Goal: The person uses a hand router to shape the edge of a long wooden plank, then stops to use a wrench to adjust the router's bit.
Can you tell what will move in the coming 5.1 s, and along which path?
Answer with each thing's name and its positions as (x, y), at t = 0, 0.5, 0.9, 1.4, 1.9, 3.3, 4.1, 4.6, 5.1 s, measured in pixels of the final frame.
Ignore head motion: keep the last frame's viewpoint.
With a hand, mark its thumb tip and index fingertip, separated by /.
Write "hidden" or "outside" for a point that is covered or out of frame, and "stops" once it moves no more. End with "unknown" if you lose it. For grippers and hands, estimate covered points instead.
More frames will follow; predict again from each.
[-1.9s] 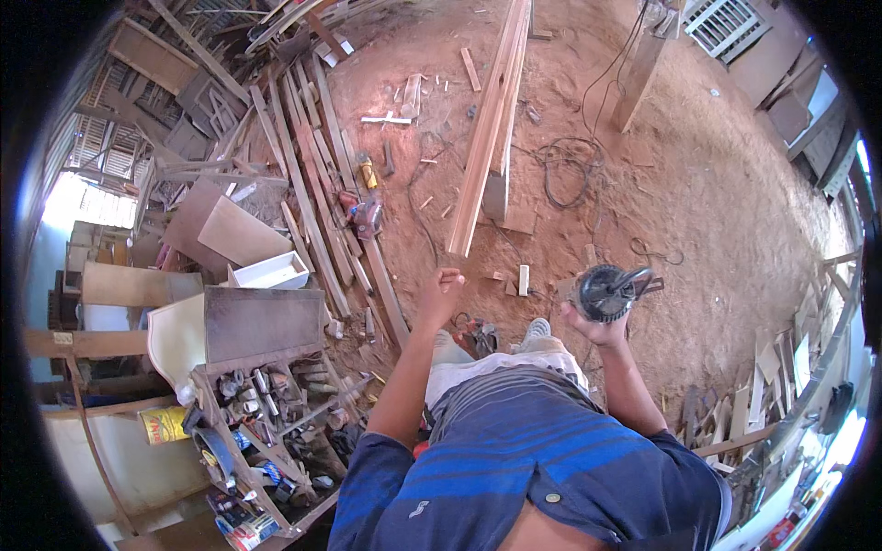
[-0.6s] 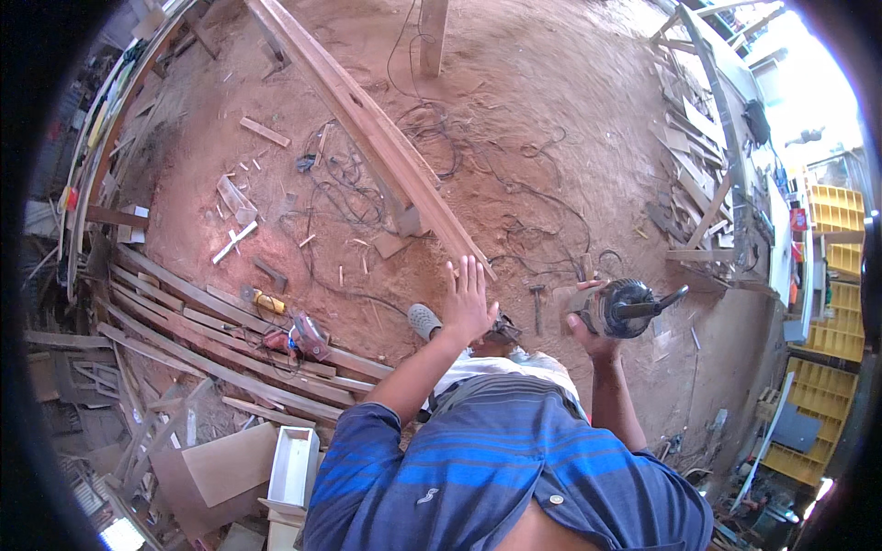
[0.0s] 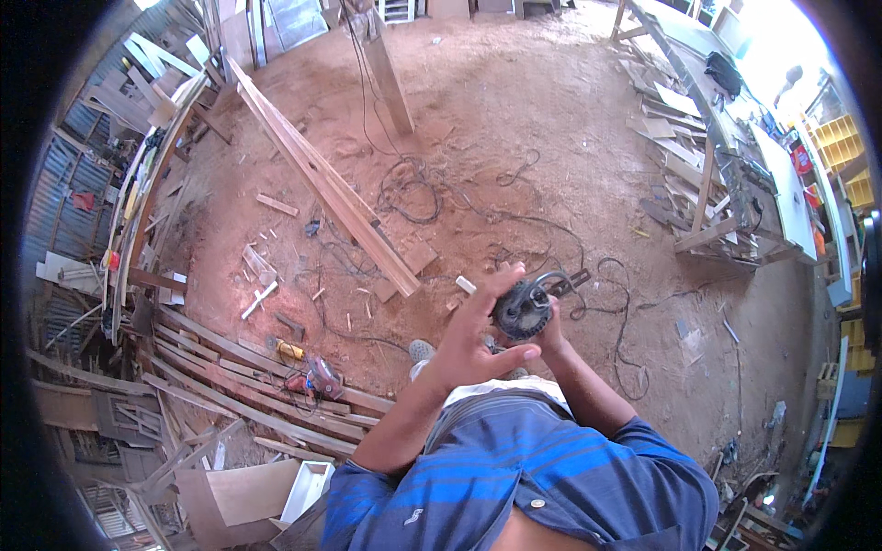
black corded hand router: (522, 310) (492, 301) (446, 297) (441, 293) (452, 296) (445, 310) (409, 265) (377, 227) (437, 293)
left hand: (534, 348)/(519, 274) (497, 284)/(495, 274) (436, 271)/(439, 271) (431, 270)/(435, 268) (441, 292)/(431, 264) (414, 302)/(420, 305) stops
right hand: (497, 331)/(504, 306) (474, 325)/(486, 284) (442, 322)/(448, 280) (439, 320)/(443, 278) (454, 322)/(457, 292) (423, 319)/(424, 294) (391, 288)/(392, 268) (363, 254)/(366, 232) (410, 307)/(415, 288)

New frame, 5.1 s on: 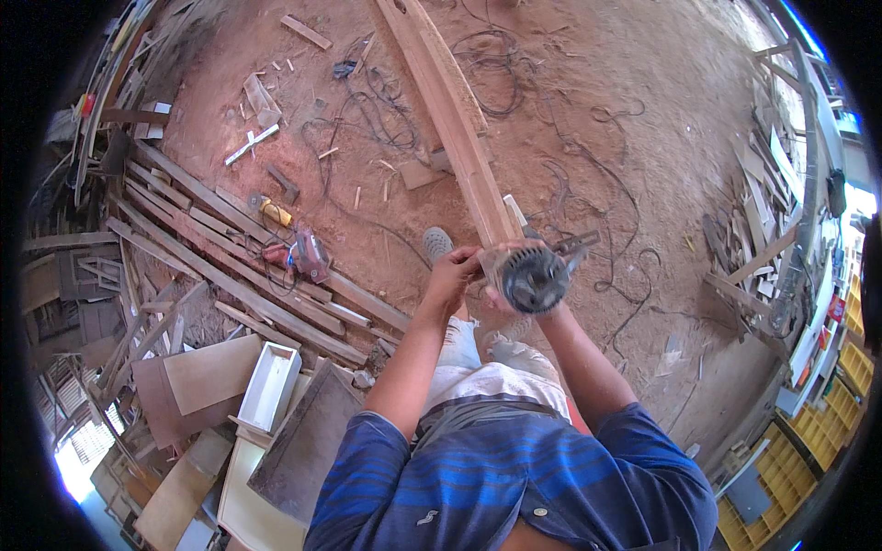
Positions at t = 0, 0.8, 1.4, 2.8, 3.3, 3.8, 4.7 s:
black corded hand router: (532, 278) (489, 172) (461, 97) (524, 284) (474, 129) (439, 50) (428, 24)
left hand: (480, 253)/(484, 255) (479, 254)/(483, 257) (479, 260)/(483, 259) (477, 258)/(481, 259) (481, 266)/(486, 266) (487, 276)/(493, 275) (468, 222)/(476, 225)
right hand: (491, 283)/(501, 251) (462, 192)/(466, 153) (423, 131)/(440, 99) (481, 280)/(499, 239) (435, 156)/(451, 120) (404, 80)/(416, 55) (392, 55)/(408, 36)

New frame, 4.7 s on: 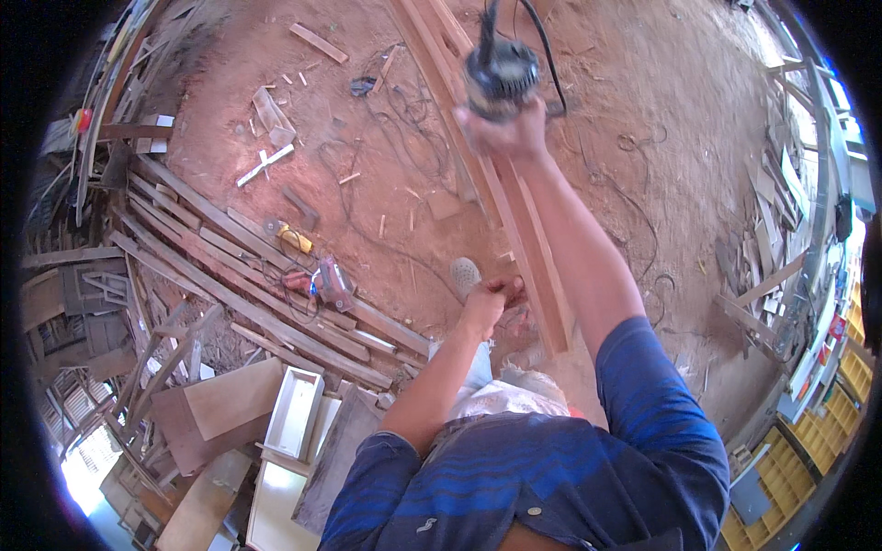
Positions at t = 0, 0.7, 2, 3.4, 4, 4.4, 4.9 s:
black corded hand router: (500, 79) (523, 118) outside (449, 6) outside (464, 28) (453, 7)
left hand: (517, 281)/(523, 283) (513, 257)/(516, 263) (519, 275)/(523, 279) (503, 206)/(464, 143) (503, 209)/(464, 142) (479, 162)/(434, 102) (481, 159)/(438, 89)
right hand: (460, 114)/(474, 88) (477, 144)/(495, 110) (421, 26)/(436, 9) (418, 31)/(432, 12) (398, 0)/outside (448, 39)/(444, 23) (413, 28)/(429, 4)

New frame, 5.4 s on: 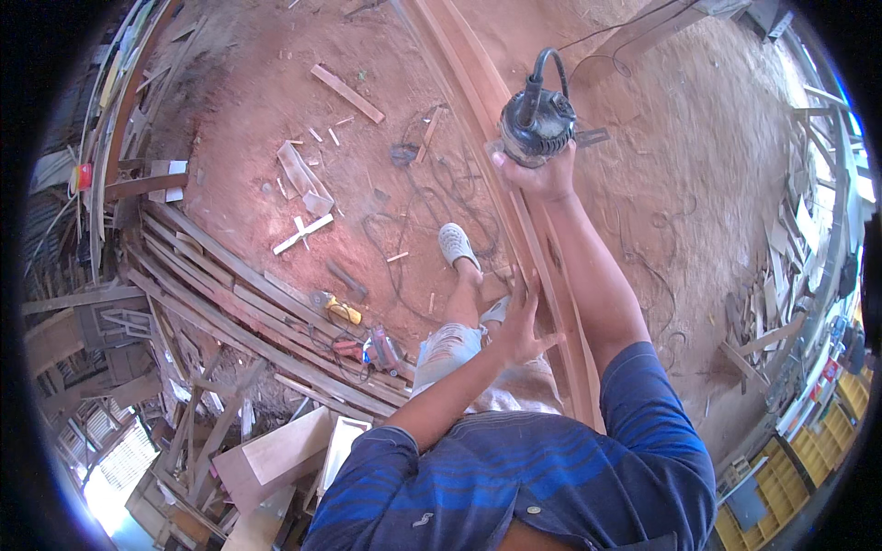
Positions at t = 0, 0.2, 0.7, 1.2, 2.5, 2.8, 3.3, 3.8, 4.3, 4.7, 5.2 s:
black corded hand router: (536, 125) (526, 105) (502, 57) (512, 69) (481, 22) (473, 4) (482, 23) (500, 52) outside outside outside
right hand: (500, 157)/(511, 123) (491, 135)/(501, 103) (468, 89)/(482, 61) (474, 100)/(490, 73) (449, 48)/(459, 23) (439, 36)/(449, 16) (447, 50)/(461, 26) (462, 74)/(474, 42) (430, 16)/outside outside outside

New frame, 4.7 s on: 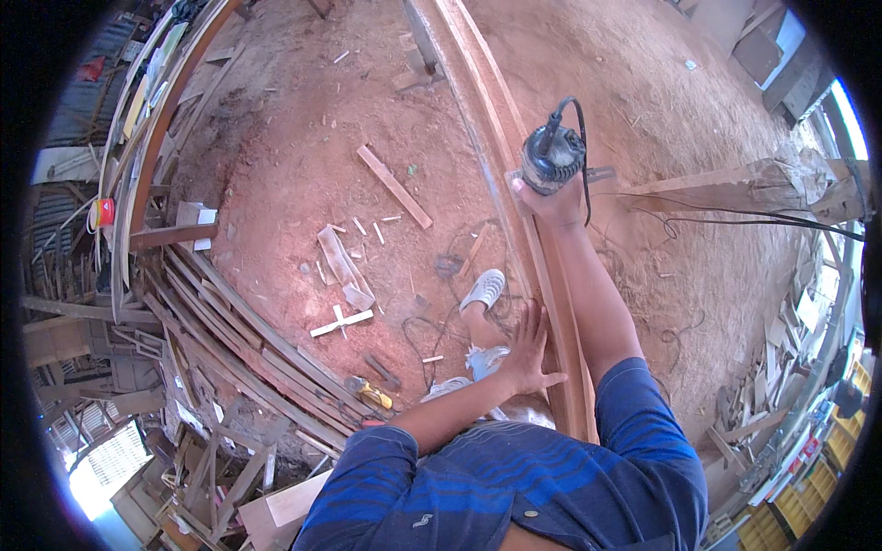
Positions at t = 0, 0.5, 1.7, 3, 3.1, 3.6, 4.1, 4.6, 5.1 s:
black corded hand router: (553, 158) (529, 105) (524, 111) (484, 23) (489, 33) (536, 97) (599, 153) (648, 306) (693, 508)
left hand: (565, 376)/(542, 308) (564, 378)/(541, 310) (544, 293)/(512, 214) (548, 296)/(517, 220) (544, 279)/(506, 206) (508, 216)/(468, 156) (625, 143)/(631, 124) (695, 309)/(707, 282) (589, 397)/(605, 386)
right hand: (514, 182)/(528, 154) (495, 135)/(511, 110) (493, 130)/(506, 105) (459, 48)/(472, 33) (462, 56)/(474, 41) (497, 116)/(510, 95) (552, 168)/(601, 127) (600, 295)/(646, 288) (671, 501)/(696, 507)

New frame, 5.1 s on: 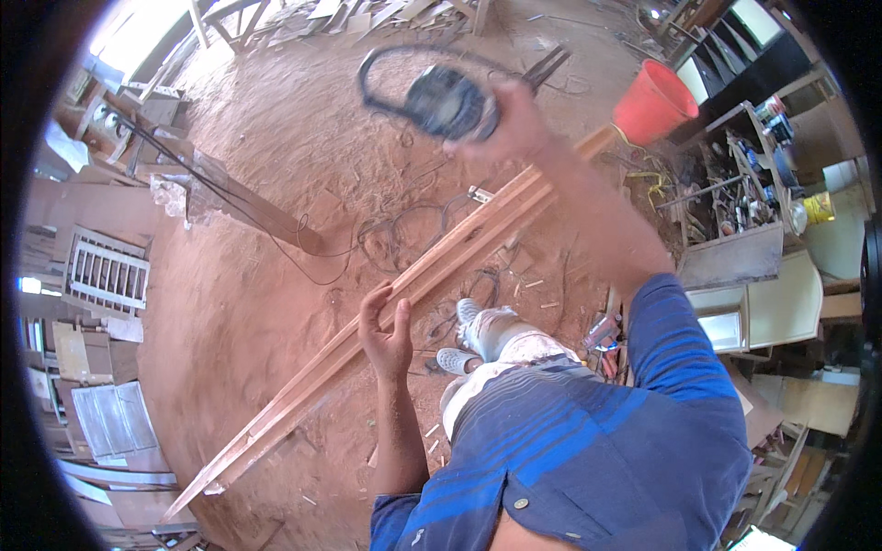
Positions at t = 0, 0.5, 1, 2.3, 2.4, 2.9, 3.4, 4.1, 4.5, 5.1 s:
black corded hand router: (452, 105) (718, 43) (797, 113) (610, 106) (573, 119) (448, 353) (398, 335) (305, 426) (277, 468) (261, 460)
white power strip: (481, 194) (481, 194) (598, 181) (513, 386) (473, 423) (430, 406) (419, 407) (419, 407) hidden hidden
left hand: (404, 302)/(391, 290) (525, 264)/(517, 252) (673, 196)/(670, 160) (459, 414)/(454, 431) (445, 434)/(439, 446) (417, 492)/(426, 489) (472, 501)/(469, 506) (309, 478)/(281, 461) (271, 498)/(259, 477) (249, 478)/(244, 460)
right hand: (454, 146)/(454, 97) (697, 54)/(703, 38) (777, 108)/(784, 95) (621, 80)/(578, 96) (592, 89)/(545, 115) (475, 369)/(464, 351) (417, 339)/(377, 332) (314, 420)/(283, 415) (295, 456)/(269, 450) (279, 450)/(255, 442)

